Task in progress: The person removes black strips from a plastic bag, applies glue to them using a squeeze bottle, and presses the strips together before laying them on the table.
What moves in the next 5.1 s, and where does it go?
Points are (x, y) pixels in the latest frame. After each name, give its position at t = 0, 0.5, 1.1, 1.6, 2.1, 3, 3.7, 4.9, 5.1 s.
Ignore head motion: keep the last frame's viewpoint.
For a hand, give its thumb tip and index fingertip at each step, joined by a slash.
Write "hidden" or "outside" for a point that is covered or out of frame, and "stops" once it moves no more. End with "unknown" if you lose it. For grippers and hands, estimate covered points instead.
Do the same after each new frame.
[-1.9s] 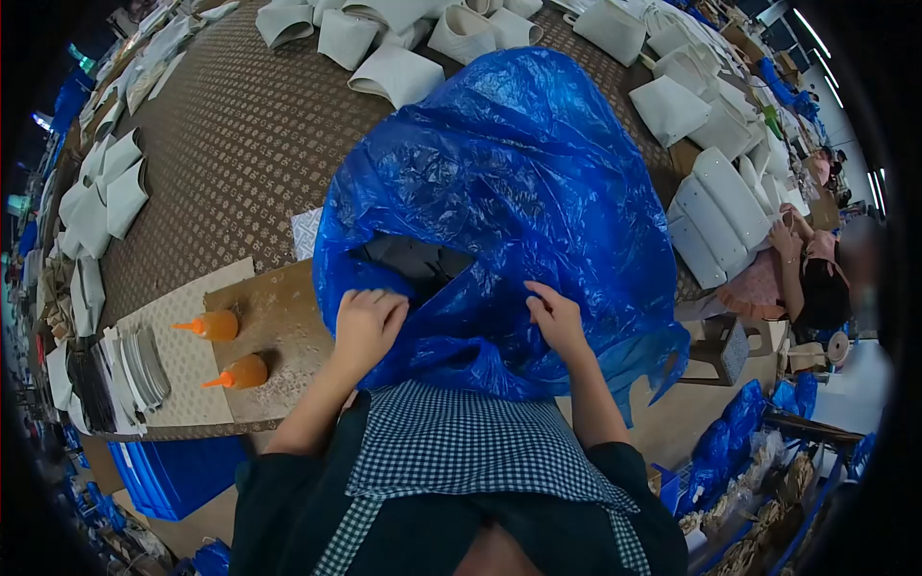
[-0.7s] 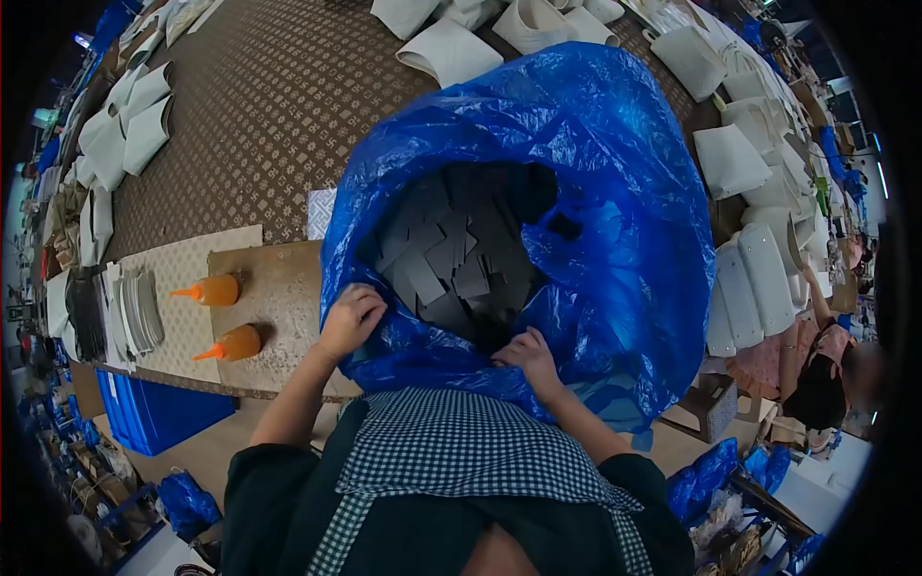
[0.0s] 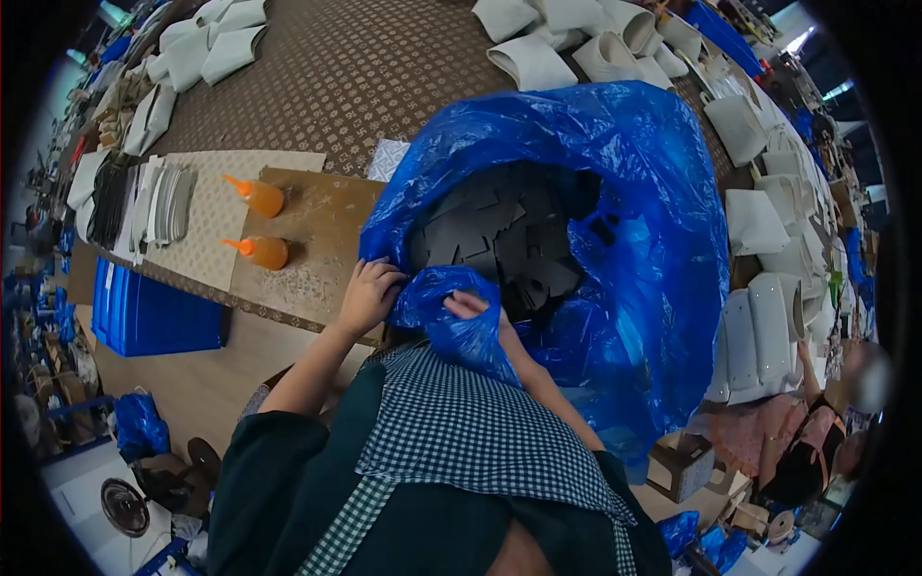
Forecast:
large blue plastic bag: (555, 259) (572, 245) (564, 252) (564, 249) (556, 250) stops
orange glue squeeze bottle: (265, 252) (265, 252) (260, 241) (332, 211) (406, 261) (694, 345) (716, 348) stops
left hand: (396, 290)/(402, 278) (279, 296)/(252, 287) (272, 250)/(264, 229) (338, 227)/(337, 194) (405, 294)/(420, 238) (417, 298)/(430, 277) (316, 277)/(323, 270) (237, 224)/(231, 204) (237, 220)/(230, 200)
right hand: (458, 335)/(455, 304) (521, 354)/(514, 358) (404, 310)/(410, 295) (412, 294)/(424, 286) (387, 279)/(429, 237) (689, 328)/(700, 350) (531, 281)/(569, 266) (312, 374)/(318, 383) (301, 363)/(304, 369)

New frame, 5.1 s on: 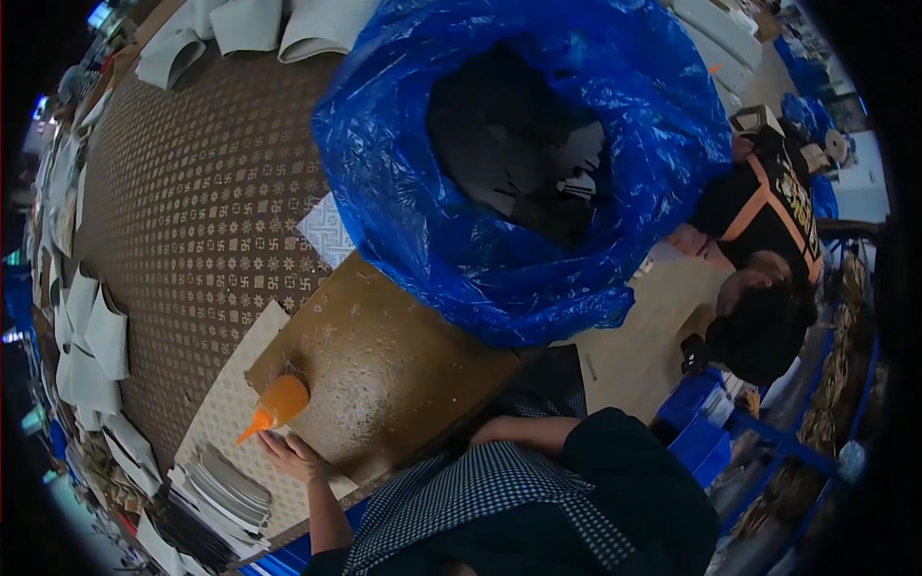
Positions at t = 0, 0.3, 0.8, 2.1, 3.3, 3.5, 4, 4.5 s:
left hand: (286, 434)/(259, 429) (286, 436)/(262, 428) (293, 424)/(272, 414) (295, 447)/(280, 436) (279, 450)/(281, 442) (279, 448)/(281, 442) (276, 453)/(279, 447) (278, 455)/(268, 447)
right hand: (471, 449)/(475, 448) (446, 401)/(443, 396) (504, 444)/(505, 447) (503, 326)/(504, 334) (475, 433)/(472, 432) (455, 376)/(450, 371) (505, 170)/(534, 135) (469, 190)/(495, 157)

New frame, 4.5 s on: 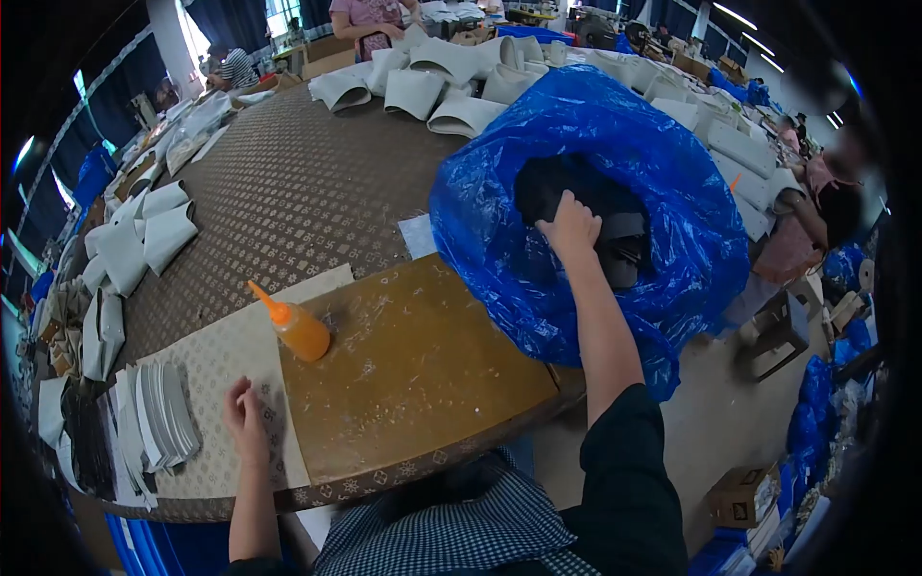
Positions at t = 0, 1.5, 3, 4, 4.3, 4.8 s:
stack of black strips: hidden (612, 218) (346, 369) (335, 365) (326, 358) (325, 383)
left hand: (252, 393)/(248, 381) (264, 370)/(247, 341) (321, 409)/(311, 387) (310, 386)/(310, 377) (308, 384)/(300, 366) (311, 414)/(297, 395)
right hand: (543, 223)/(566, 202) (644, 241)/(649, 236) (373, 322)/(365, 315) (373, 330)/(375, 322) (383, 338)/(384, 330) (574, 195)/(580, 186)

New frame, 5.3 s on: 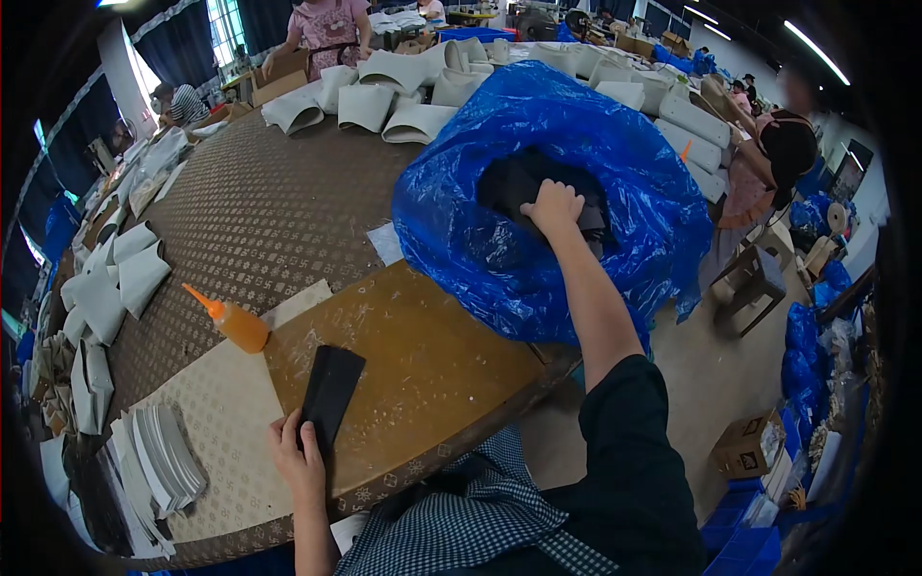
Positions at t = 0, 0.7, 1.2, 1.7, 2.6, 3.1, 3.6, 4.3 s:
stack of black strips: (329, 397) (327, 400) (309, 397) (324, 410) (319, 417) (327, 427) (315, 422) (313, 422)
bunch of black strips: hidden (557, 192) (333, 351) (330, 401) hidden hidden hidden hidden
left hand: (305, 426)/(297, 414) (306, 428)/(297, 415) (320, 435)/(300, 401) (312, 441)/(281, 412) (304, 442)/(285, 424) (320, 459)/(301, 438) (304, 449)/(293, 430) (245, 379)/(218, 362)
right hand: (526, 205)/(545, 196) (575, 188)/(586, 195) (353, 381)/(349, 373) (347, 343)/(353, 320) (335, 348)/(331, 338) (335, 355)/(333, 357) (304, 357)/(314, 348) (293, 352)/(296, 335)

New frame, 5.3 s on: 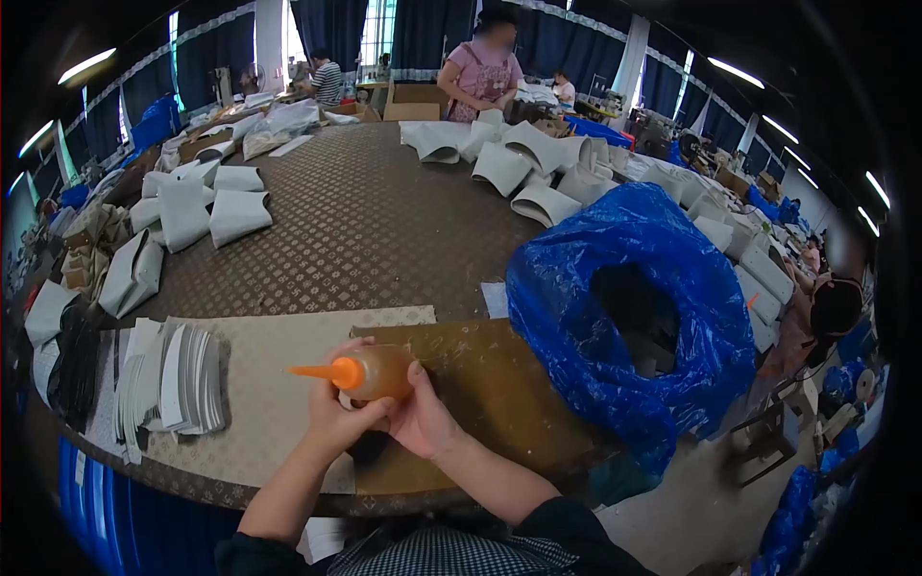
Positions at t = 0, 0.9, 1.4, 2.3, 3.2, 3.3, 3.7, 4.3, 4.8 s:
orange glue squeeze bottle: (373, 373) (495, 423) (492, 425) (490, 402) (472, 397) (473, 397) (475, 397) (424, 449) (494, 399)
stack of black strips: (369, 445) (385, 417) (384, 419) (352, 432) stops
left hand: (397, 403)/(364, 340) (353, 440)/(340, 438) (357, 441)/(347, 448) (340, 467)/(347, 463) (341, 471)/(346, 471) (341, 469)/(345, 472) (342, 471)/(346, 471) (342, 469)/(347, 477) (334, 463)/(339, 474)
right hand: (419, 358)/(372, 357) (523, 428)/(511, 402) (521, 431)/(506, 404) (491, 413)/(528, 378) (469, 407)/(509, 373) (471, 407)/(510, 372) (475, 404)/(512, 372) (426, 455)/(454, 416) (500, 405)/(533, 381)

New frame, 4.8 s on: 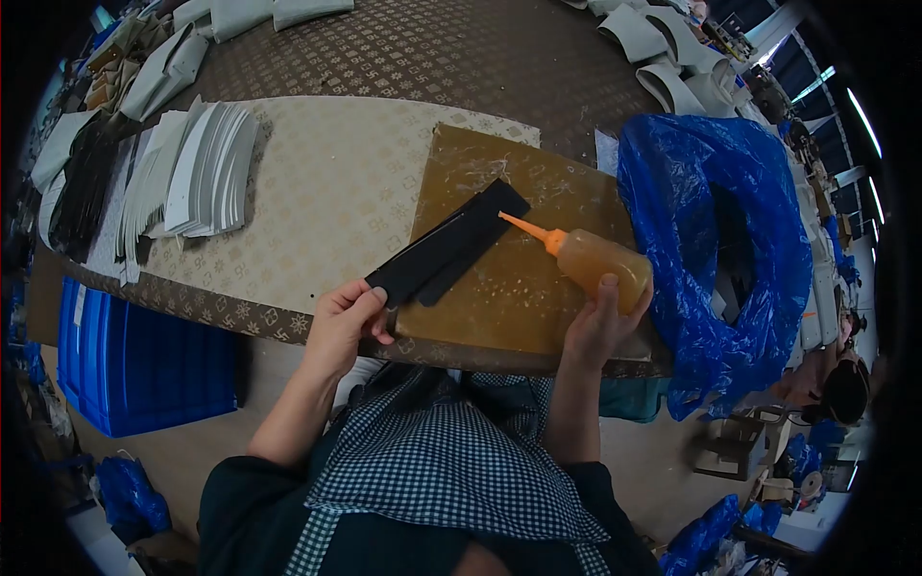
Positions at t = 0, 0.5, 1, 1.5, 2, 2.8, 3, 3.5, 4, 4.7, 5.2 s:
orange glue squeeze bottle: (598, 265) (551, 294) (568, 291) (576, 289) (582, 287) (581, 287) (582, 287) (591, 263) (587, 253) (511, 294) (593, 263)
single black strip: (444, 243) (445, 245) (414, 157) (325, 107) stops
left hand: (379, 289)/(382, 305) (378, 292)/(380, 310) (352, 209)/(351, 231) (294, 133)/(283, 129) (417, 269)/(388, 266) (379, 289)/(383, 298) (379, 297)/(383, 297) (380, 295)/(381, 296) (383, 291)/(384, 296) (380, 292)/(378, 294) (377, 288)/(375, 296)
right hand: (610, 275)/(643, 263) (564, 304)/(595, 274) (589, 304)/(601, 265) unknown

